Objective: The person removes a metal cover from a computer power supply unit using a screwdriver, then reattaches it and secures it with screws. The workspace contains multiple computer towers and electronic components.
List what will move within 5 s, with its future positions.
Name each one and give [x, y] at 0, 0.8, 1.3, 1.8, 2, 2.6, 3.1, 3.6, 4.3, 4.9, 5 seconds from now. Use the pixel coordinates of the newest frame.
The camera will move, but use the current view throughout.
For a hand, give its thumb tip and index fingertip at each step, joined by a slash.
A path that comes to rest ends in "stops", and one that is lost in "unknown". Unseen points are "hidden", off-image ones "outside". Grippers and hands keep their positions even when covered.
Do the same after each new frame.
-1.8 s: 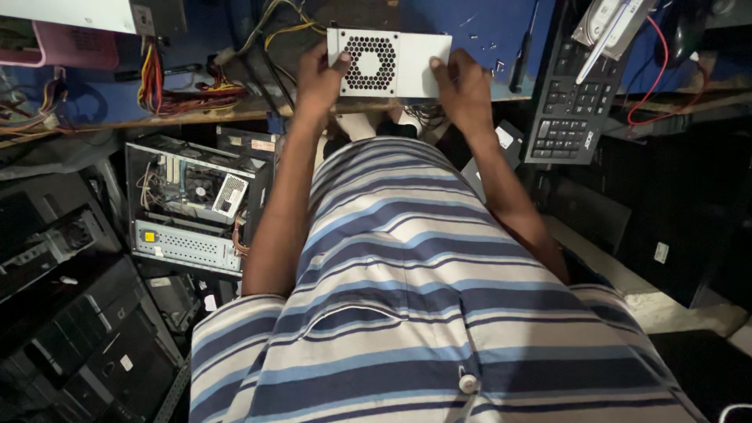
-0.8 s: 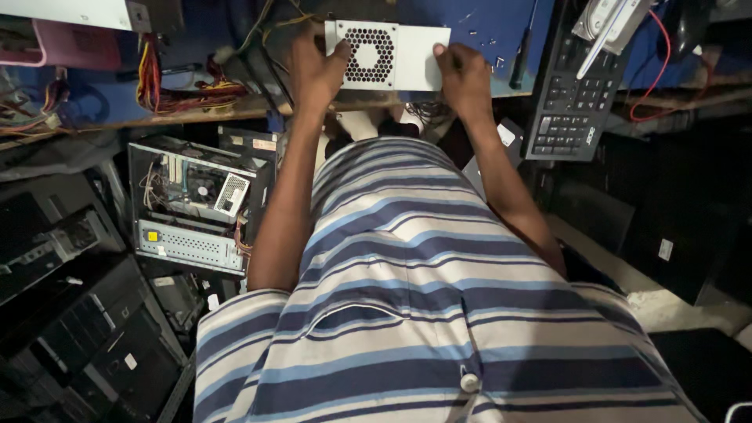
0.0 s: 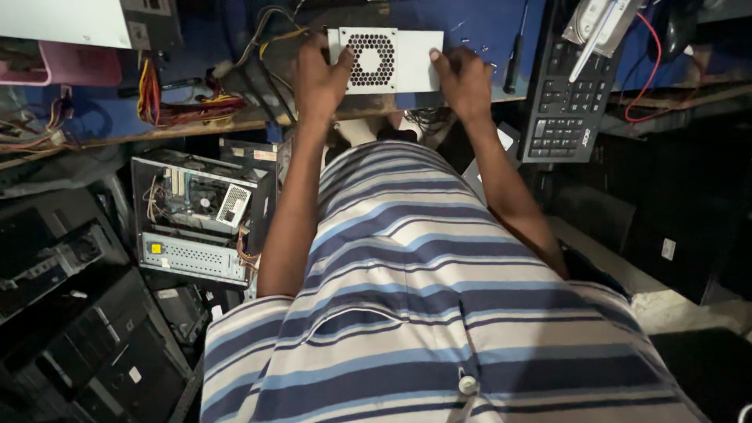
long yellow screwdriver: hidden hidden hidden hidden hidden hidden hidden hidden outside [561, 91] [560, 89]
small silver screw: hidden hidden hidden hidden hidden hidden [423, 126] [372, 121] [338, 99] [331, 96] [331, 96]
left hand: [348, 49]/[337, 43] [336, 59]/[320, 46] [327, 84]/[313, 67] [340, 80]/[331, 67] [381, 92]/[376, 77] [361, 98]/[359, 86] [419, 130]/[427, 111] [369, 122]/[373, 111] [337, 101]/[334, 91] [330, 101]/[327, 90] [329, 101]/[325, 90]
right hand: [436, 53]/[448, 64] [493, 87]/[492, 83] [490, 74]/[497, 68] [492, 71]/[494, 69] [491, 73]/[494, 71] [460, 68]/[465, 51] [423, 122]/[420, 121] unknown

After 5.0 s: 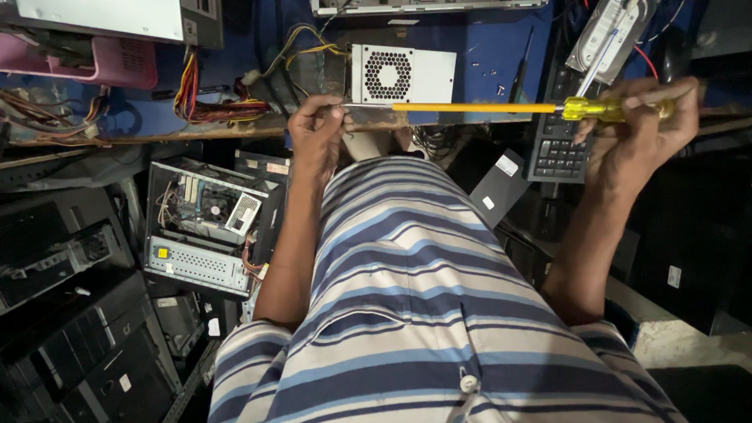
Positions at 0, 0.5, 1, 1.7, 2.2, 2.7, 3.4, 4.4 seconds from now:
long yellow screwdriver: [555, 108] [560, 93] [558, 88] [576, 101] [578, 129] [536, 124] [506, 124] [451, 109]
small silver screw: [342, 106] [344, 106] [346, 109] [337, 104] [371, 96] [364, 98] [365, 101] hidden
left hand: [341, 110]/[337, 100] [344, 111]/[342, 103] [348, 114]/[345, 104] [354, 115]/[350, 99] [362, 105]/[351, 79] [359, 105]/[352, 78] [366, 107]/[357, 93] [369, 106]/[356, 76]
right hand: [632, 91]/[641, 99] [638, 69]/[649, 68] [614, 66]/[631, 70] [637, 83]/[653, 86] [642, 135]/[688, 127] [591, 123]/[635, 121] [555, 129]/[608, 119] [487, 137]/[515, 102]

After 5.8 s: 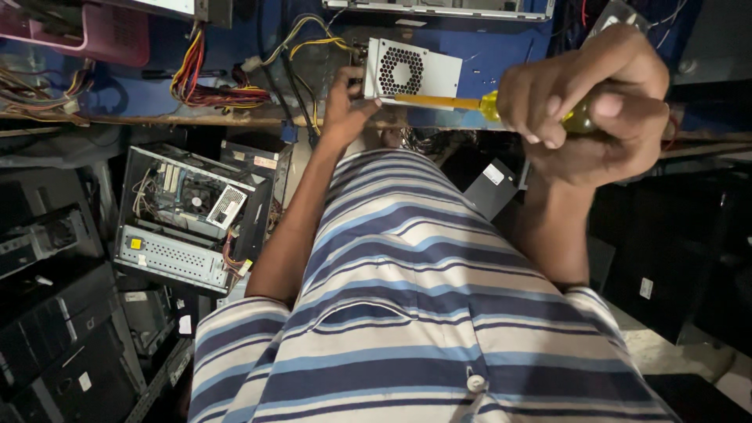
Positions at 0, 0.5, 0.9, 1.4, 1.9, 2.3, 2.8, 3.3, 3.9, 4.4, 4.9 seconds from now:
long yellow screwdriver: [479, 106] [497, 110] [508, 111] [508, 113] [511, 109] [506, 104] [500, 104] [487, 105] [508, 90] [686, 53] [579, 51]
left hand: [378, 102]/[364, 72] [374, 103]/[366, 71] [376, 101]/[368, 75] [372, 98]/[367, 77] [373, 97]/[371, 75] [380, 104]/[369, 74] [398, 99]/[362, 68] stops
right hand: [607, 90]/[571, 109] [641, 109]/[595, 124] [663, 107]/[615, 124] [666, 108]/[616, 129] [670, 102]/[612, 115] [667, 93]/[602, 109] [651, 99]/[592, 114] [636, 99]/[573, 115] [682, 83]/[635, 59] outside [616, 87]/[620, 57]

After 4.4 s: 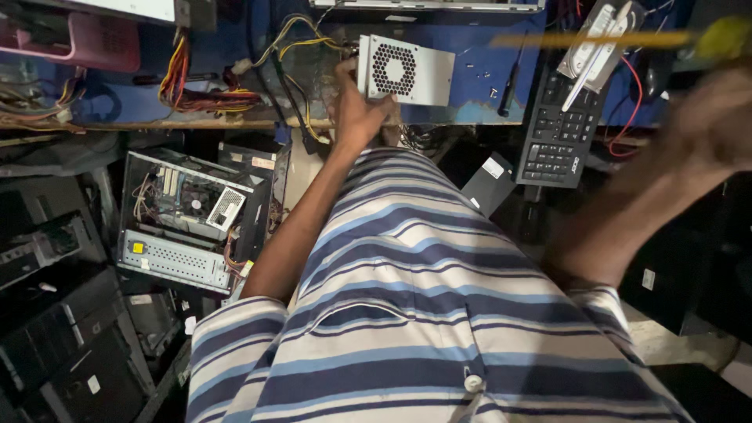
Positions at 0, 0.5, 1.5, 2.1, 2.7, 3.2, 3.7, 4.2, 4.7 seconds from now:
honeycomb metal fan grille: [394, 69] [393, 72] [408, 64] [408, 59] [463, 31] [503, 49] [499, 51] [487, 57] [486, 62]
long yellow screwdriver: [687, 40] [577, 42] [539, 43] stops
left hand: [392, 99]/[355, 63] [391, 99]/[354, 62] [384, 109]/[369, 63] [382, 102]/[373, 64] [382, 99]/[374, 63] [398, 85]/[391, 75] [383, 84]/[380, 73] [390, 74]/[381, 66] [388, 78]/[378, 67]
right hand: outside [617, 77]/[621, 46] [390, 108]/[388, 97] [397, 99]/[399, 91] [497, 28]/[495, 30] [542, 59]/[541, 56] [539, 64]/[535, 60] [529, 69]/[527, 65] [528, 72]/[525, 71]

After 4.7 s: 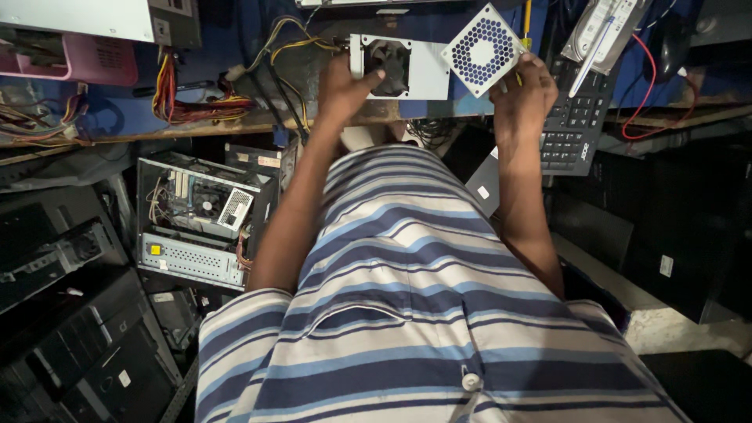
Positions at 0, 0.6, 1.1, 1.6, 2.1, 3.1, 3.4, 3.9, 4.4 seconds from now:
honeycomb metal fan grille: [483, 52] [486, 35] [482, 7] [480, 3] hidden hidden hidden hidden hidden
left hand: [383, 74]/[373, 63] [372, 80]/[371, 65] [373, 84]/[369, 66] [373, 83]/[372, 67] [373, 84]/[372, 67] [366, 69]/[368, 61] [363, 70]/[362, 60] [363, 75]/[341, 58] [368, 83]/[359, 59]
right hand: [528, 59]/[524, 58] [527, 49]/[519, 46] [516, 18]/[509, 15] [514, 12]/[506, 6] [515, 17]/[508, 18] [379, 121]/[378, 92] [375, 126]/[373, 87] [380, 118]/[370, 94] [385, 117]/[383, 89]

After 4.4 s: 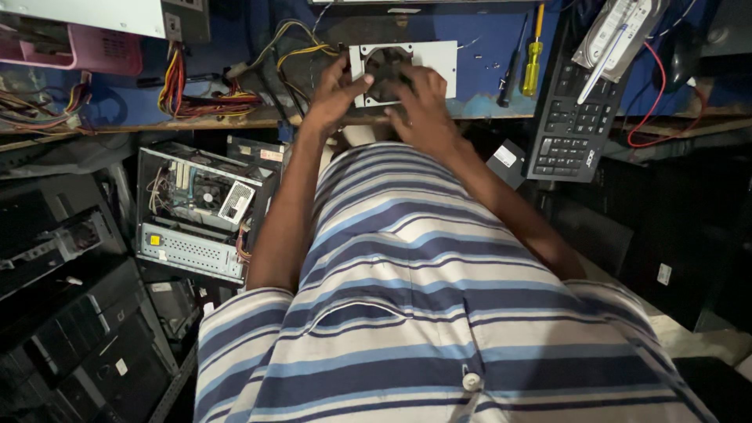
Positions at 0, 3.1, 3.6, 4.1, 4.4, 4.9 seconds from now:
left hand: [371, 80]/[362, 55] [378, 74]/[369, 55] [375, 76]/[372, 53] [373, 76]/[372, 54] [370, 79]/[375, 61] [366, 65]/[360, 53]

